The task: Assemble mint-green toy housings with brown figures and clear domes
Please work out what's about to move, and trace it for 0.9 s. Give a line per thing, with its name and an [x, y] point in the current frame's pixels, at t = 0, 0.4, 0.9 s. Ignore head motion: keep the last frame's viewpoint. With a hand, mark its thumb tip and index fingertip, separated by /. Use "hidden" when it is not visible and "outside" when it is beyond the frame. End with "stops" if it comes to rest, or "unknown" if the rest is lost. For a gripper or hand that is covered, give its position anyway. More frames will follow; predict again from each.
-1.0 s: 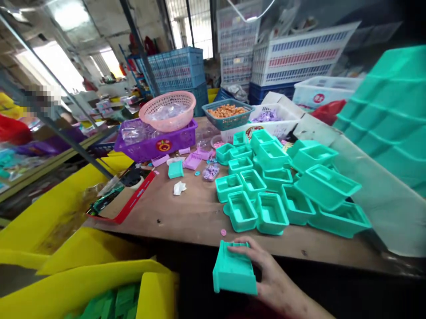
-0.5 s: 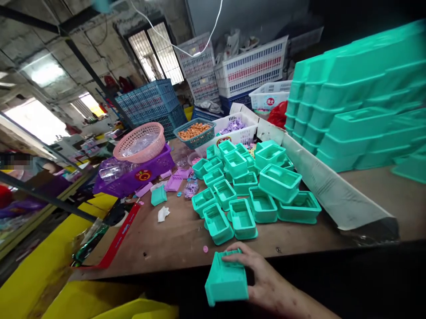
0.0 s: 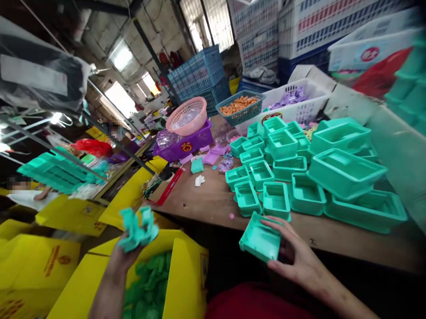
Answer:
mint-green plain housing half: [261, 238] [285, 253] [278, 240]
mint-green housing half with rounded tab: [132, 230] [205, 184] [195, 190]
mint-green housing half with rounded tab: [148, 226] [215, 185] [215, 184]
left hand: [144, 217]/[149, 219] [204, 182]/[204, 183] [194, 189]/[197, 183]
right hand: [269, 265]/[261, 228] [287, 280]/[301, 229] [284, 280]/[297, 212]

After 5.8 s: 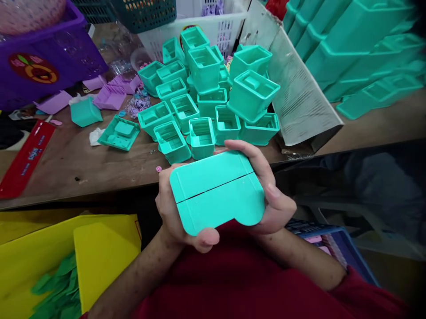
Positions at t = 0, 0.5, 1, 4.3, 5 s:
mint-green plain housing half: [210, 174] [191, 166] [189, 164] [206, 184] [185, 209]
mint-green housing half with rounded tab: [223, 205] [193, 197] [191, 187] [194, 157] [183, 182]
left hand: [215, 246]/[187, 168] [161, 213]/[183, 167] [141, 176]/[177, 156] [222, 198]/[175, 142] [230, 225]/[191, 168]
right hand: [265, 182]/[227, 142] [195, 239]/[223, 131] [193, 213]/[203, 152] [257, 140]/[225, 135] [221, 177]/[199, 166]

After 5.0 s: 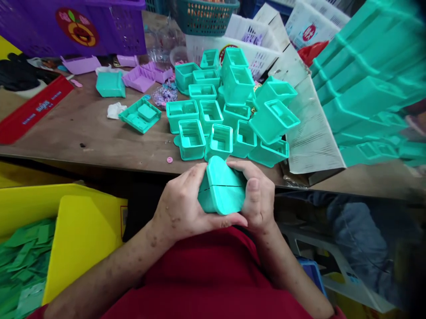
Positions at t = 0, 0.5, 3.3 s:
mint-green plain housing half: [222, 198] [232, 190] [234, 103]
mint-green housing half with rounded tab: [222, 175] [229, 169] [245, 108]
mint-green plain housing half: [111, 84] [111, 84] [131, 96]
left hand: [247, 226]/[217, 165] [242, 216]/[223, 156] [134, 125]/[113, 78]
right hand: [251, 180]/[226, 166] [273, 170]/[241, 158] [229, 187]/[211, 179]

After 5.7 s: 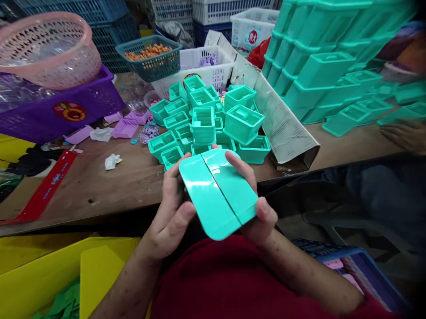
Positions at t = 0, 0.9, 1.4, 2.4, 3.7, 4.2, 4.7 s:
mint-green housing half with rounded tab: [232, 182] [198, 176] [192, 174] [210, 209] [237, 254] [245, 211] [240, 209]
mint-green plain housing half: [204, 198] [198, 203] [193, 202] [186, 203] [220, 248] [232, 183] [225, 182]
left hand: [198, 210]/[192, 160] [205, 226]/[184, 173] [194, 222]/[174, 176] [181, 181]/[200, 182] [246, 226]/[239, 190] [247, 248]/[211, 172] [255, 244]/[232, 202]

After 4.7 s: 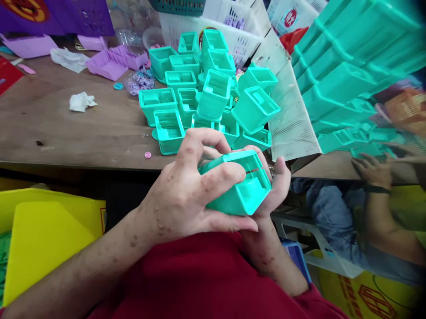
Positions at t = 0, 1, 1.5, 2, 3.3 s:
mint-green housing half with rounded tab: [241, 194] [225, 229] [209, 229] [214, 187] [219, 180]
mint-green plain housing half: [233, 162] [223, 178] [213, 181] [214, 158] [217, 150]
right hand: [285, 155]/[245, 153] [231, 201]/[239, 155] [201, 231]/[239, 163] [244, 202]/[232, 156] [258, 161]/[211, 155]

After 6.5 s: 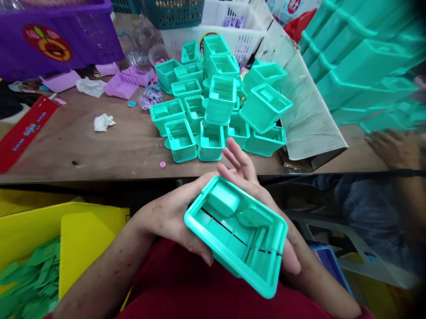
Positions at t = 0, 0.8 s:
mint-green housing half with rounded tab: [241, 211] [229, 176]
mint-green plain housing half: [230, 251] [233, 207]
left hand: [209, 281]/[234, 170] [230, 239]/[218, 159]
right hand: [244, 235]/[223, 168] [245, 237]/[243, 168]

